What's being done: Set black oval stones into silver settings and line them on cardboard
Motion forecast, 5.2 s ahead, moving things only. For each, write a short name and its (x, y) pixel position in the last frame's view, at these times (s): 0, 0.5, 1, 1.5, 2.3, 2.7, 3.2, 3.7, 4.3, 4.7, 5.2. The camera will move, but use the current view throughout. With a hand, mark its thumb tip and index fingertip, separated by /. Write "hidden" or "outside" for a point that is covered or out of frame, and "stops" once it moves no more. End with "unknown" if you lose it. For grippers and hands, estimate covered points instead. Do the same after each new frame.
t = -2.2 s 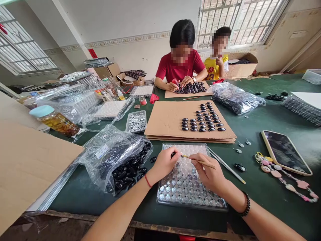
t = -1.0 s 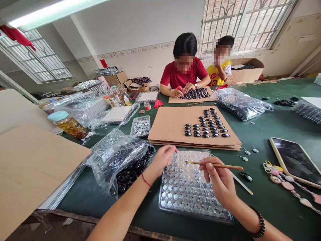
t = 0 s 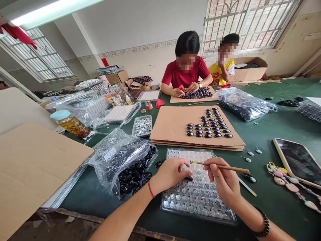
wooden pick-up stick: (221, 167) (215, 166) (218, 167) (222, 167) (211, 176) (211, 178) (213, 152) (218, 150) (221, 150) (222, 149) (218, 151)
black oval stone: (188, 178) (185, 175) (187, 170) (190, 165) (186, 166) (187, 164) (183, 156) (189, 119) (190, 121) (191, 122) (192, 123)
left hand: (193, 174)/(191, 168) (189, 174)/(188, 174) (189, 163)/(191, 169) (193, 165)/(194, 166) (194, 171)/(194, 164) (192, 165)/(196, 164) (188, 154)/(189, 153) (192, 119)/(190, 120) (200, 112)/(198, 112) (198, 102)/(197, 103) (166, 140)/(168, 142)
right hand: (213, 166)/(205, 164) (208, 166)/(201, 166) (210, 166)/(203, 166) (212, 167)/(205, 165) (203, 174)/(199, 176) (201, 175)/(196, 176) (213, 148)/(208, 153) (217, 145)/(212, 151) (220, 144)/(214, 151) (220, 143)/(215, 150) (217, 146)/(213, 153)

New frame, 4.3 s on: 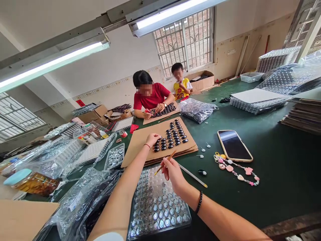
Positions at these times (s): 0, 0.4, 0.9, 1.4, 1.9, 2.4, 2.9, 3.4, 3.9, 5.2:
wooden pick-up stick: (166, 162) (166, 162) (164, 164) (164, 166) (156, 186) (156, 182) (155, 190) (158, 177) (165, 159) (162, 180)
black oval stone: hidden hidden (136, 182) (131, 181) (134, 180) (144, 182) (143, 185) (139, 185) hidden (150, 178)
left hand: (159, 132)/(159, 132) (152, 125)/(154, 126) (132, 168)/(131, 169) (135, 176)/(134, 175) (135, 175)/(136, 180) (145, 183)/(149, 175) (144, 183)/(148, 186) (145, 181)/(151, 178) (116, 156)/(116, 154) (154, 181)/(156, 174)
right hand: (164, 158)/(162, 165) (163, 157)/(162, 164) (162, 160)/(161, 167) (160, 164)/(161, 171) (151, 189)/(150, 192) (154, 184)/(150, 185) (152, 191)/(148, 191) (154, 179)/(151, 178) (165, 156)/(164, 159) (158, 182)/(153, 183)

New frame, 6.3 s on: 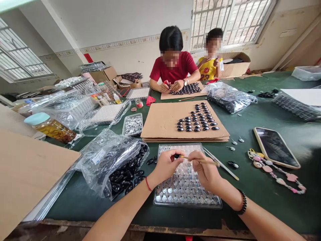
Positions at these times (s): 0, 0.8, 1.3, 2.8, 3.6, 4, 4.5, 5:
wooden pick-up stick: (200, 160) (203, 143) (202, 144) (206, 142) (205, 142) (204, 142) stops
black oval stone: (177, 156) (174, 142) (179, 109) (180, 116) stops
left hand: (185, 158)/(186, 156) (177, 142)/(176, 141) (184, 109)/(181, 109) (179, 119)/(181, 118) (180, 116)/(180, 115) (180, 119)/(179, 120) (184, 124)/(182, 123) (175, 117)/(175, 121)
right hand: (193, 159)/(189, 160) (205, 138)/(200, 143) (204, 138)/(199, 144) (207, 137)/(199, 144) (206, 137)/(199, 143) (205, 138)/(198, 144) (202, 139)/(196, 145) (203, 139)/(197, 145)

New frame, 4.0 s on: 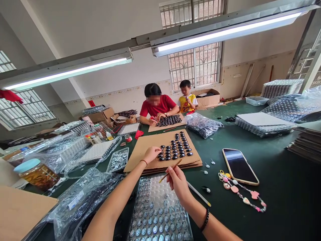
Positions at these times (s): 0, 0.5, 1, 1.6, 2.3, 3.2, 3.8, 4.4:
wooden pick-up stick: (171, 170) (170, 172) (170, 171) (169, 176) (162, 189) (166, 184) (172, 171) (173, 169)
black oval stone: hidden hidden hidden (136, 196) (143, 187) (142, 188) (144, 185) (145, 182)
left hand: (161, 151)/(162, 152) (163, 155)/(163, 154) (153, 150)/(155, 153) (134, 176)/(135, 176) (145, 186)/(144, 180) (149, 186)/(152, 183) (141, 172)/(143, 170) (148, 184)/(148, 173)
right hand: (169, 166)/(167, 173) (169, 167)/(167, 174) (169, 167)/(167, 174) (167, 172)/(167, 178) (158, 192)/(159, 199) (161, 186)/(158, 188) (174, 167)/(169, 171) (176, 165)/(173, 169)

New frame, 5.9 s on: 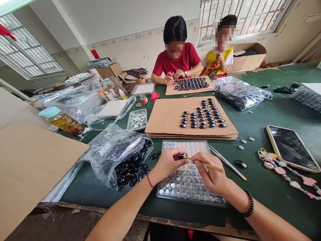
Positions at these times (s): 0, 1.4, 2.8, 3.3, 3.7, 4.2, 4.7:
wooden pick-up stick: (205, 164) (211, 145) (197, 146) (174, 135) (196, 150) (194, 151) (220, 141)
black oval stone: (182, 156) (187, 150) hidden hidden hidden hidden hidden
left hand: (189, 161)/(189, 155) (188, 146)/(189, 147) (161, 141)/(163, 140) (161, 145)/(165, 144) (179, 160)/(181, 155) (178, 159)/(178, 153) (144, 129)/(140, 123)
right hand: (196, 163)/(191, 164) (209, 141)/(205, 146) (190, 145)/(189, 149) (172, 135)/(177, 142) (187, 149)/(188, 155) (186, 151)/(186, 157) (211, 139)/(208, 143)

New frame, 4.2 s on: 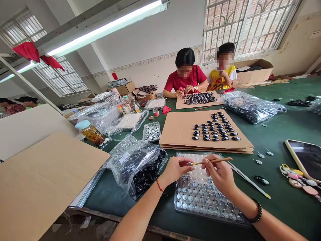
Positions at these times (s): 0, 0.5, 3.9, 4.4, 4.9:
wooden pick-up stick: (212, 161) (238, 151) hidden (229, 154) (224, 168)
black oval stone: hidden hidden hidden (171, 165) (193, 167)
left hand: (196, 169)/(195, 163) (162, 139)/(157, 133) (168, 169)/(168, 170) (170, 167)/(172, 168) (198, 168)/(199, 170)
right hand: (204, 161)/(204, 167) (229, 149)/(225, 153) unknown

